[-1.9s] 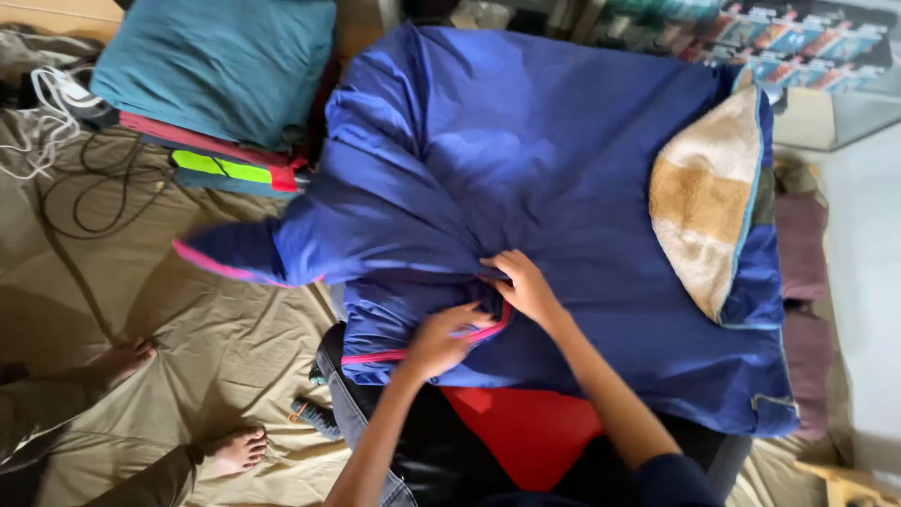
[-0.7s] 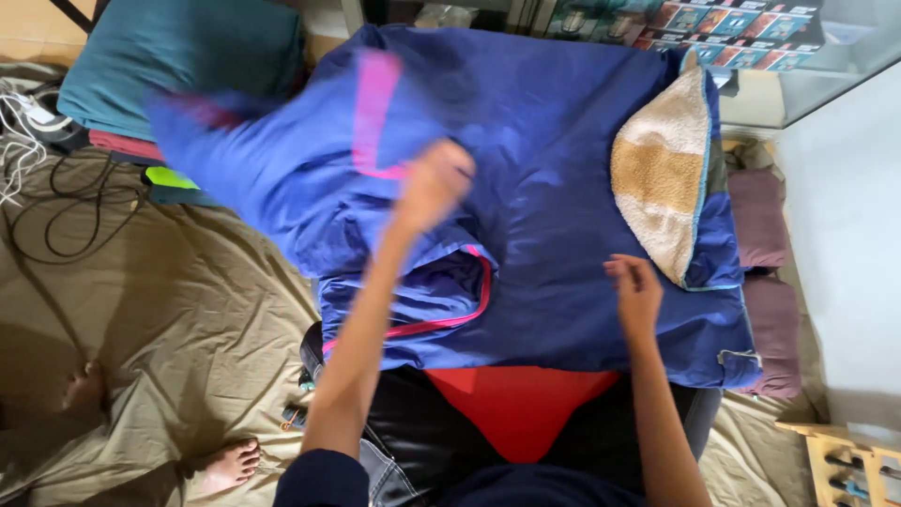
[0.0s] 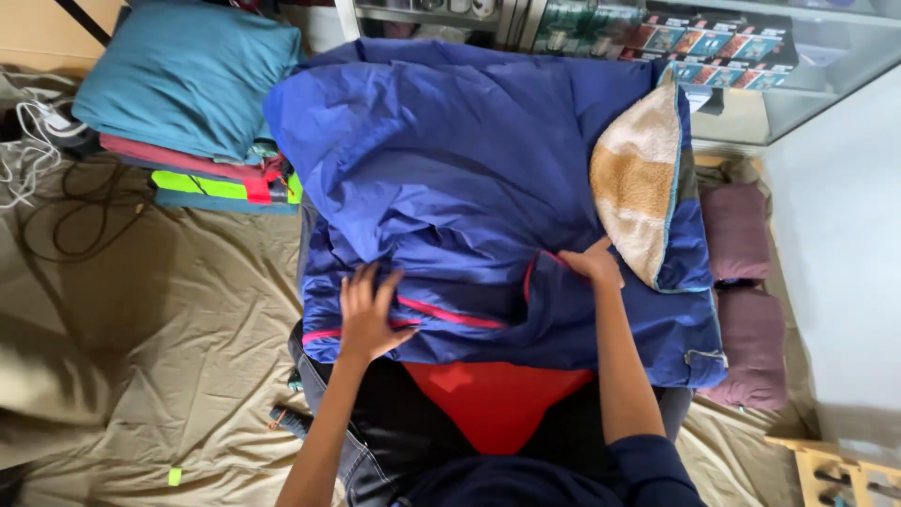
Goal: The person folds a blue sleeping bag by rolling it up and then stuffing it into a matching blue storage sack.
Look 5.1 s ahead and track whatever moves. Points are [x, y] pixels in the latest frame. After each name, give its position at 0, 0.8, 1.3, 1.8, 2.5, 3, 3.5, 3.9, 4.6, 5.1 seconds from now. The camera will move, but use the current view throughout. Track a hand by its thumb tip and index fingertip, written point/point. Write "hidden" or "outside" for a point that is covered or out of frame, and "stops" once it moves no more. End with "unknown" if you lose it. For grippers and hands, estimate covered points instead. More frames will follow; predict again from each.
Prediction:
blue sleeping bag with pink zipper: [493, 211] [515, 206] [504, 223] [518, 233] [506, 224] [488, 268] [505, 278] [505, 259] [512, 231] [489, 210]
left hand: [412, 332]/[400, 271] [257, 331]/[243, 303] [274, 330]/[269, 304] [215, 308]/[212, 301] [251, 316]/[252, 311] [207, 437]/[212, 392] [431, 279]/[431, 251] [360, 242]/[356, 218] [366, 151]/[348, 126] [306, 121]/[283, 108]
right hand: [557, 252]/[610, 238] [766, 181]/[765, 187] [711, 311]/[717, 352] [850, 193]/[838, 224] [736, 326]/[730, 344] [771, 385]/[749, 393] [527, 268]/[535, 236] [578, 241]/[587, 225] [617, 157]/[632, 148] [699, 103]/[723, 109]

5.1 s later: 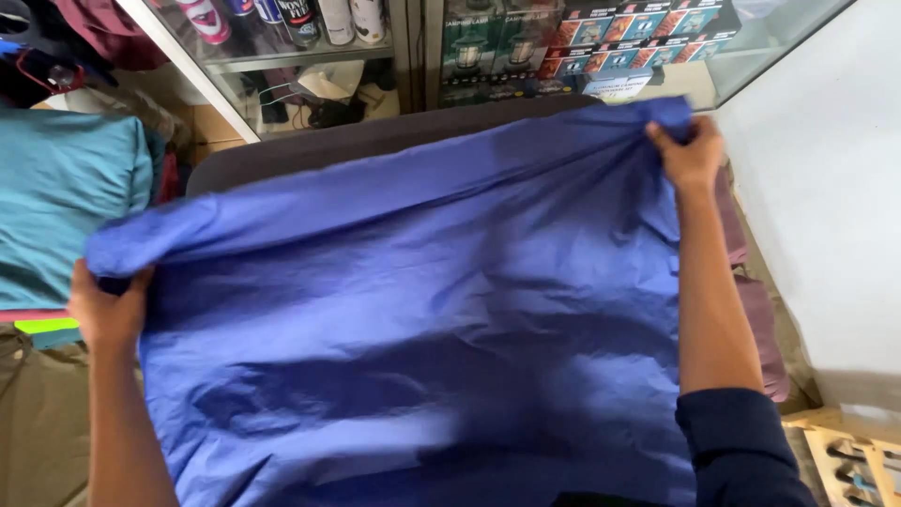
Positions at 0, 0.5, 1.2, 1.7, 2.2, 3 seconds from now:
blue sleeping bag with pink zipper: [422, 324] [415, 326] [438, 306] [446, 327] [444, 337] [456, 367]
left hand: [148, 266]/[108, 259] [191, 261]/[172, 253] [230, 290]/[210, 265] [413, 402]/[408, 366] [221, 468]/[195, 451] outside
right hand: [647, 126]/[677, 129] [604, 179]/[613, 171] [553, 227]/[562, 200] [465, 380]/[461, 342] [686, 363]/[691, 342] outside/[753, 477]

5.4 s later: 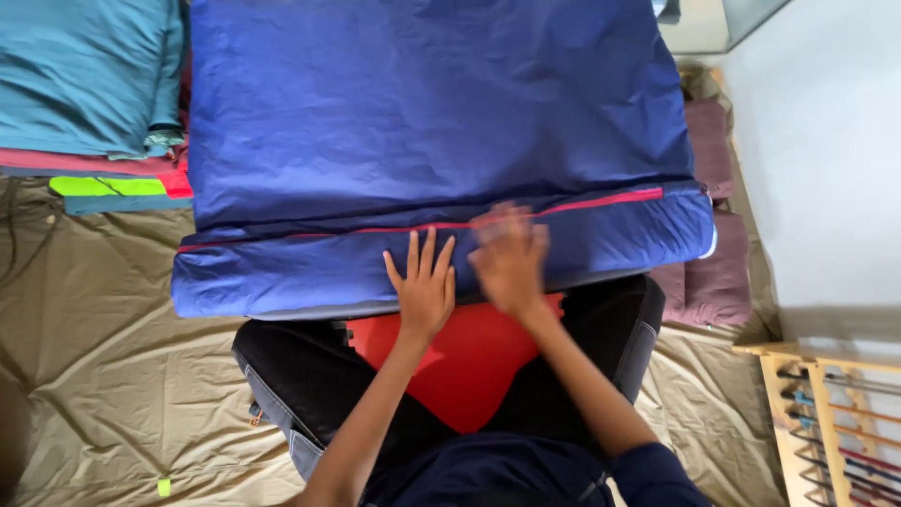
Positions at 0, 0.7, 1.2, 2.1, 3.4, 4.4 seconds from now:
blue sleeping bag with pink zipper: [439, 148] [442, 152] [442, 152] [439, 214] [436, 220] [445, 267]
left hand: [445, 268]/[449, 240] [282, 249]/[259, 224] [214, 261]/[190, 284] [297, 166]/[298, 158] [294, 130]/[295, 112] [262, 292]/[267, 255]
right hand: [481, 248]/[497, 215] [636, 212]/[650, 184] [667, 205]/[685, 220] [619, 140]/[598, 120] [583, 118]/[580, 102] [640, 262]/[639, 236]

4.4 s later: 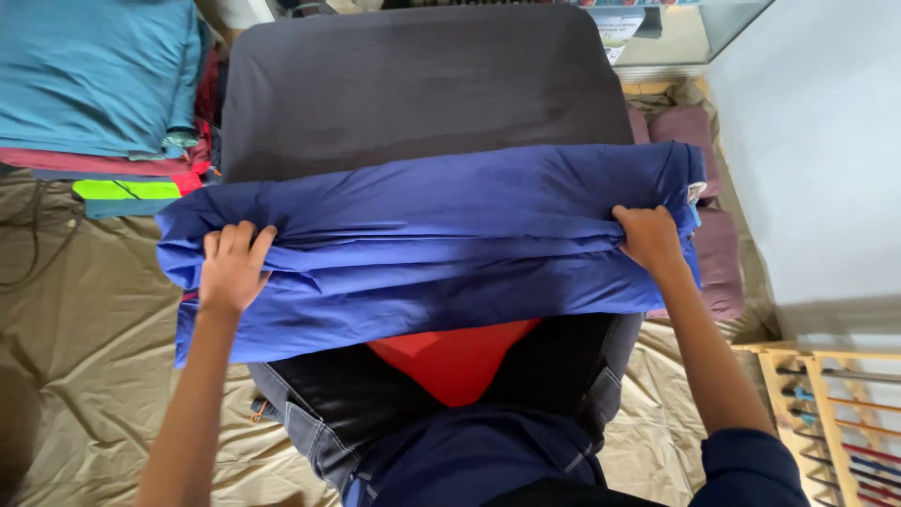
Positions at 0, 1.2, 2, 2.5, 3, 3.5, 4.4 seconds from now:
left hand: [265, 270]/[269, 231] [509, 233]/[506, 205] [512, 232]/[507, 204] [504, 235]/[495, 204] [411, 246]/[401, 219] [407, 243]/[401, 225] [207, 190]/[206, 199]
right hand: [624, 245]/[621, 219] [602, 242]/[617, 230] [601, 180]/[642, 155] [579, 189]/[627, 163] [570, 194]/[602, 156] [484, 215]/[513, 178] [420, 249]/[419, 213]

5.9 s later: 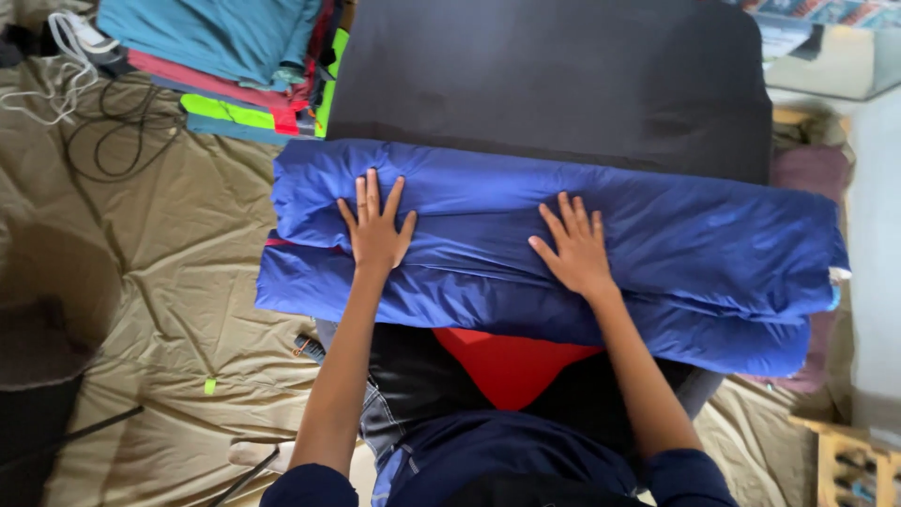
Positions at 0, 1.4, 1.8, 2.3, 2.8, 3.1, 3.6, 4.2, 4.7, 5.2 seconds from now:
blue sleeping bag with pink zipper: [535, 253] [533, 255] [540, 247] [517, 246] [486, 249] [491, 246] [491, 244] [489, 245] [479, 243] [459, 240]
left hand: [414, 214]/[401, 180] [683, 293]/[720, 278] [687, 297]/[707, 289] [646, 257]/[650, 255] [628, 261]/[628, 240] [678, 299]/[670, 266] [672, 324]/[655, 274] [647, 321]/[634, 272] [624, 306]/[628, 259] [570, 285]/[574, 261]
right hand: [530, 241]/[542, 207] [778, 283]/[778, 276] [770, 278]/[796, 239] [691, 280]/[722, 238] [695, 284]/[692, 245] [703, 283]/[737, 248] [748, 265]/[734, 243] [666, 211]/[667, 182] [644, 195]/[660, 185] [581, 184]/[608, 163]

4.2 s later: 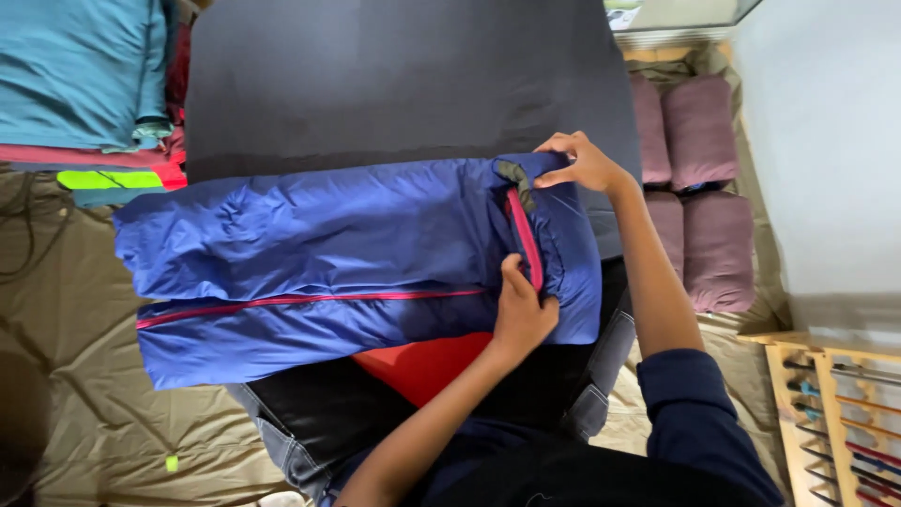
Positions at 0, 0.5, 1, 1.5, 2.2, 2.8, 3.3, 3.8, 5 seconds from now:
blue sleeping bag with pink zipper: [373, 263] [363, 264] [344, 266] [328, 265] [310, 263] [322, 266] [342, 228] [363, 149] [362, 155]
left hand: [544, 299]/[519, 255] [517, 290]/[508, 244] [459, 284]/[456, 260] [489, 314]/[426, 266] [411, 324]/[383, 305] [157, 265]/[130, 299] [208, 119]/[194, 132] [300, 99]/[305, 78] [316, 197]/[315, 172]
right hand: [534, 188]/[531, 158] [511, 177]/[526, 163] [453, 179]/[476, 151] [428, 178]/[446, 150] [365, 179]/[379, 162] [360, 183]/[378, 176] [409, 161]/[419, 169] [455, 168]/[456, 179] [453, 168]/[454, 180]

